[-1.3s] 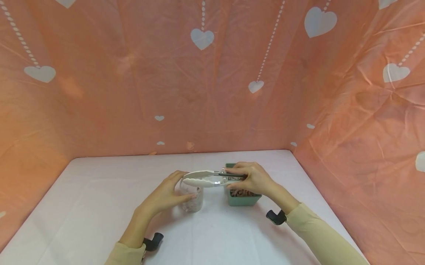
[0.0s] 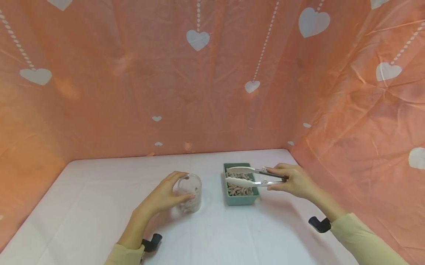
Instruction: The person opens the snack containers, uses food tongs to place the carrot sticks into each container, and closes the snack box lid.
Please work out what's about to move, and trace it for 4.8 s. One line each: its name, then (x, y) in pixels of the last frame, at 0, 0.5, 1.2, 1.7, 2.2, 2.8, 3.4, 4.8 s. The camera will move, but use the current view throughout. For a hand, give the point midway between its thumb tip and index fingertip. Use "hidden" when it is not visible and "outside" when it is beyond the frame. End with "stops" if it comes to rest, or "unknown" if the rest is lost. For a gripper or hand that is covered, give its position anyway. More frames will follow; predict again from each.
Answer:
white-tipped metal food tongs: (257, 177) (261, 175) (253, 171) (251, 171) (251, 174) (252, 174) (257, 172) (257, 164)
bunch of brownish snack sticks: hidden hidden hidden hidden hidden (229, 175) (230, 171) (228, 160)
right hand: (264, 180) (269, 176) (258, 172) (256, 172) (257, 175) (260, 176) (265, 174) (266, 168)

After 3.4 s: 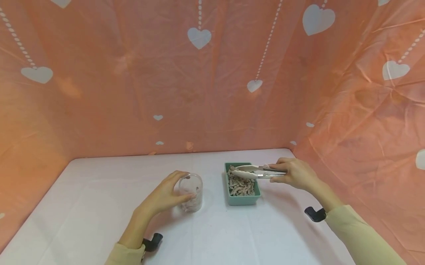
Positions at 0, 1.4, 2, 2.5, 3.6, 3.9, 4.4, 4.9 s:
white-tipped metal food tongs: (259, 172) (259, 164) (239, 168) (223, 173) (216, 178) (217, 179) (227, 177) (256, 178)
bunch of brownish snack sticks: (232, 171) (230, 160) (206, 166) (190, 173) (187, 180) hidden hidden hidden
right hand: (268, 174) (268, 168) (249, 171) (234, 174) (227, 179) (227, 179) (239, 180) (265, 181)

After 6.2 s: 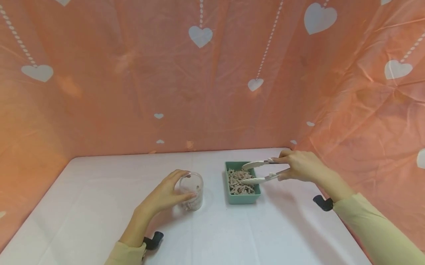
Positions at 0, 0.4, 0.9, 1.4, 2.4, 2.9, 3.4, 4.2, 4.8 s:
white-tipped metal food tongs: (265, 170) (260, 171) (259, 172) (260, 173) (264, 169) (265, 171) (263, 170) (254, 166) (235, 168)
bunch of brownish snack sticks: hidden hidden hidden (239, 176) (237, 168) (237, 169) (236, 167) (225, 164) (205, 168)
right hand: (272, 172) (268, 172) (266, 174) (267, 175) (273, 172) (273, 175) (273, 173) (264, 169) (246, 170)

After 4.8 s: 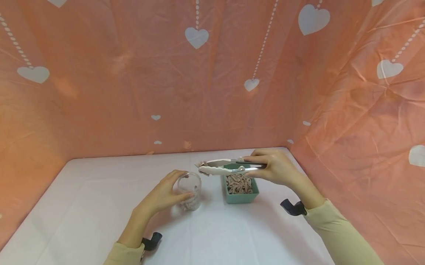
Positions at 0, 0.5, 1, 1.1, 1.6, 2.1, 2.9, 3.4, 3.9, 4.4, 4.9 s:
white-tipped metal food tongs: (232, 167) (218, 169) (213, 173) (214, 175) (215, 177) (215, 177) (220, 173) (245, 169) (259, 177) (261, 178) (254, 179)
bunch of brownish snack sticks: (203, 167) (188, 171) (186, 175) (186, 177) (186, 179) (187, 181) (190, 193) stops
right hand: (243, 169) (229, 172) (224, 175) (224, 177) (224, 179) (224, 179) (231, 176) (254, 172) (267, 178) (267, 178) (259, 177)

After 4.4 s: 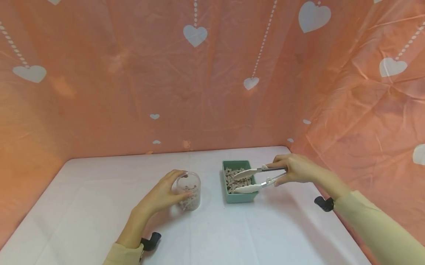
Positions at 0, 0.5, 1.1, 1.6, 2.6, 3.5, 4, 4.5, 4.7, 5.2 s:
white-tipped metal food tongs: (261, 178) (253, 179) (253, 180) (254, 181) (261, 174) (261, 176) (263, 175) (264, 174) (263, 171) (256, 166)
bunch of brownish snack sticks: hidden hidden hidden (232, 186) (231, 176) (231, 176) (232, 175) (233, 173) (231, 170) (224, 165)
right hand: (267, 178) (258, 177) (258, 180) (260, 182) (269, 176) (270, 179) (272, 179) (272, 178) (272, 176) (264, 171)

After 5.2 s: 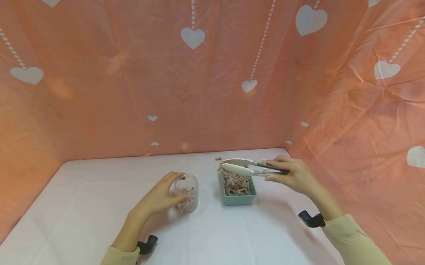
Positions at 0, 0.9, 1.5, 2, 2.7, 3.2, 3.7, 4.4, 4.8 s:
white-tipped metal food tongs: (254, 168) (226, 168) (216, 175) (214, 177) (212, 176) (213, 177) (231, 170) (257, 176) (259, 180)
bunch of brownish snack sticks: (222, 167) (194, 172) (186, 180) (187, 185) (185, 191) stops
right hand: (262, 172) (236, 171) (227, 178) (224, 177) (220, 176) (223, 177) (240, 173) (266, 178) (267, 182)

